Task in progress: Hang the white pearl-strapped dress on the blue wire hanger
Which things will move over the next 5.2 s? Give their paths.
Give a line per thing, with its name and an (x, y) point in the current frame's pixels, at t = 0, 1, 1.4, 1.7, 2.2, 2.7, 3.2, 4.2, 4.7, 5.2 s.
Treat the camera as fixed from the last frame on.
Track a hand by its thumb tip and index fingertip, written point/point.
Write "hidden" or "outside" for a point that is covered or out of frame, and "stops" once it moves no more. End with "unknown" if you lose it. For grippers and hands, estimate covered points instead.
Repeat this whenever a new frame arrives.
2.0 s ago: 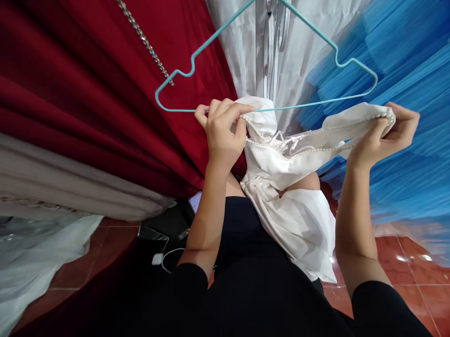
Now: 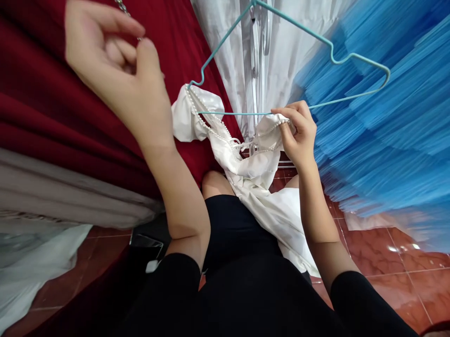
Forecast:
blue wire hanger: (264, 114) (260, 115) (262, 116) (256, 118) (259, 120) (258, 121) (251, 118) (251, 116) (239, 113) (250, 113)
white pearl-strapped dress: (257, 180) (261, 189) (261, 188) (260, 178) (265, 176) (261, 179) (258, 184) (256, 179) (257, 184) (259, 188)
left hand: (149, 58)/(149, 42) (232, 127)/(239, 127) (228, 110)/(243, 117) (211, 102)/(223, 122) (210, 105)/(228, 123) (213, 105)/(229, 123) (210, 103)/(232, 120) (177, 85)/(180, 73) (197, 133)/(192, 131) (237, 117)/(243, 112)
right hand: (281, 120)/(270, 114) (281, 112)/(271, 112) (279, 117)/(268, 113) (356, 115)/(364, 100) (354, 79)/(359, 71) (338, 75)/(340, 64) (255, 109)/(251, 105) (263, 116)/(259, 118) (254, 115)/(252, 117) (278, 104)/(277, 88)

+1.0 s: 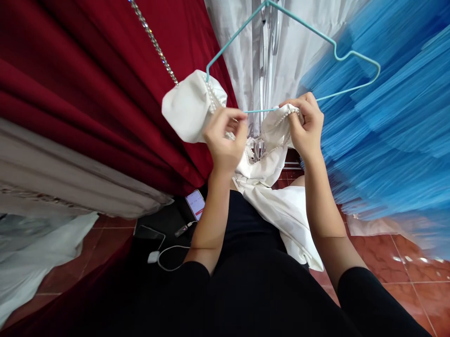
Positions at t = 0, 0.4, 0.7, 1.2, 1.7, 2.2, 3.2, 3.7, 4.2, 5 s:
blue wire hanger: (266, 110) (268, 111) (263, 111) (265, 114) (264, 115) (258, 112) (258, 111) (246, 107) (257, 108) (258, 109)
white pearl-strapped dress: (264, 183) (264, 181) (264, 171) (268, 169) (265, 172) (262, 176) (260, 172) (260, 177) (262, 181) (268, 178)
left hand: (239, 120)/(246, 120) (236, 103)/(250, 111) (221, 94)/(230, 114) (220, 97)/(235, 116) (223, 97)/(236, 116) (220, 95)/(239, 114) (189, 78)/(193, 67) (205, 125)/(200, 123) (244, 111)/(250, 107) (245, 110)/(246, 111)
right hand: (286, 108)/(277, 108) (285, 112)/(274, 108) (359, 113)/(368, 98) (359, 77)/(364, 68) (343, 73)/(345, 61) (263, 102)/(259, 98) (269, 110)/(265, 113) (260, 109)/(258, 112) (284, 99)/(284, 83) (362, 100)/(363, 104)

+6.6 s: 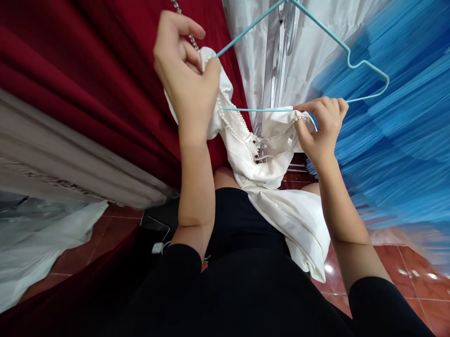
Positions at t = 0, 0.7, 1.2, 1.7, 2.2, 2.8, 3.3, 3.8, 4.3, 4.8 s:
blue wire hanger: (278, 110) (284, 110) (284, 111) (285, 111) (273, 104) (272, 107) (267, 104) (279, 107) (280, 109) (283, 109)
white pearl-strapped dress: (266, 180) (276, 176) (275, 173) (272, 174) (268, 176) (263, 170) (266, 176) (269, 176) (274, 174) (274, 185)
left hand: (210, 57)/(197, 40) (268, 112)/(283, 114) (267, 115)/(282, 117) (269, 115)/(284, 116) (244, 95)/(258, 82) (165, 72)/(177, 61) (264, 116)/(270, 115) (266, 113)/(276, 110) (264, 110)/(271, 111) (268, 113)/(276, 111)
right hand: (297, 114)/(292, 112) (368, 113)/(397, 96) (394, 52)/(420, 34) (329, 64)/(321, 60) (282, 108)/(277, 103) (285, 107)/(280, 110) (279, 107)/(275, 110) (333, 89)/(336, 58) (398, 81)/(394, 76) (295, 124)/(293, 110)

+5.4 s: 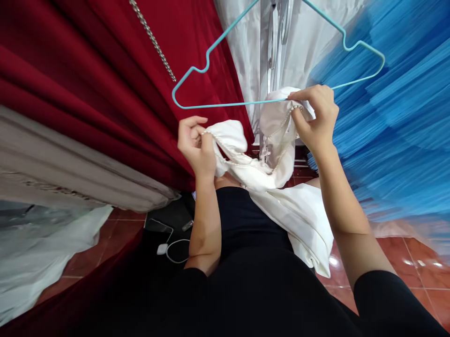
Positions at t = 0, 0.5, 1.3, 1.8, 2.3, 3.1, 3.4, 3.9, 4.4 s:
blue wire hanger: (276, 100) (276, 101) (280, 104) (280, 106) (280, 105) (273, 102) (269, 102) (268, 104) (263, 104)
white pearl-strapped dress: (271, 183) (265, 177) (274, 173) (273, 169) (273, 170) (269, 173) (263, 169) (262, 166) (269, 170)
left hand: (208, 129)/(206, 122) (177, 52)/(171, 40) (263, 106)/(276, 108) (261, 109)/(276, 113) (266, 108)/(278, 110) (261, 105)/(272, 107) (225, 84)/(210, 61) (141, 57)/(168, 69) (175, 119)/(173, 116)
right hand: (293, 106)/(288, 102) (293, 108)/(287, 103) (385, 100)/(398, 97) (408, 58)/(430, 45) (412, 54)/(434, 42) (274, 103)/(270, 99) (273, 104)/(272, 107) (274, 104)/(278, 108) (270, 104)/(274, 107)

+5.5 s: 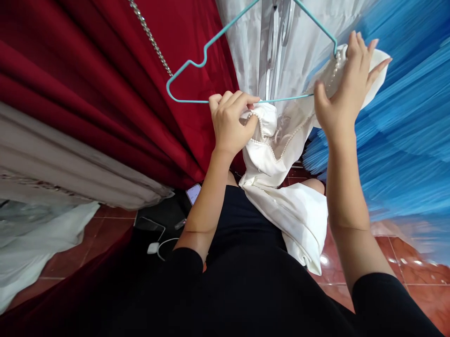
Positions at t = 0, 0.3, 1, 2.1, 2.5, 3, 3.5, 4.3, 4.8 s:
blue wire hanger: (267, 101) (264, 101) (275, 100) (274, 102) (275, 102) (281, 103) (284, 104) (269, 99) (268, 102)
white pearl-strapped dress: (269, 173) (269, 169) (270, 178) (259, 175) (264, 178) (267, 167) (271, 170) (263, 170) (264, 166)
left hand: (250, 115)/(259, 105) (246, 113)/(254, 107) (252, 113)/(263, 103) (182, 54)/(172, 33) (262, 79)/(256, 78) (263, 103)/(277, 108) (262, 110)/(281, 111) (249, 97)/(261, 86) (201, 74)/(209, 60)
right hand: (319, 86)/(342, 36) (365, 48)/(354, 45) (299, 108)/(295, 101) (295, 109)/(282, 101) (294, 109)/(283, 101) (384, 104)/(418, 68) (394, 42)/outside (275, 100)/(274, 107) (279, 99)/(277, 107)

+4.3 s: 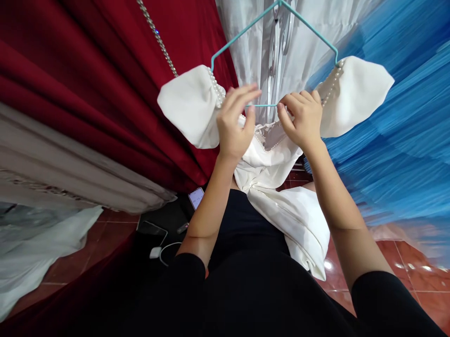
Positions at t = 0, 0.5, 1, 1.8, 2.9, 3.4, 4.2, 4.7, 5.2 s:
blue wire hanger: (271, 105) (270, 107) (255, 107) (264, 107) (268, 105) (269, 105) (267, 106) (280, 105) (278, 105)
white pearl-strapped dress: (266, 173) (266, 169) (268, 169) (271, 176) (270, 178) (274, 176) (273, 173) (272, 180) (267, 184)
left hand: (251, 103)/(263, 93) (206, 82)/(213, 69) (158, 109)/(160, 102) (260, 109)/(264, 111) (264, 104)/(264, 109) (264, 107)/(266, 111) (262, 107)/(265, 111) (265, 112)/(275, 109) (210, 130)/(211, 134)
right hand: (277, 105)/(276, 112) (280, 105)/(278, 112) (271, 108)/(268, 110) (273, 113)/(267, 108) (311, 164)/(317, 162) (392, 69)/(372, 70) (370, 91)/(367, 92) (295, 109)/(287, 103) (291, 105)/(287, 109)

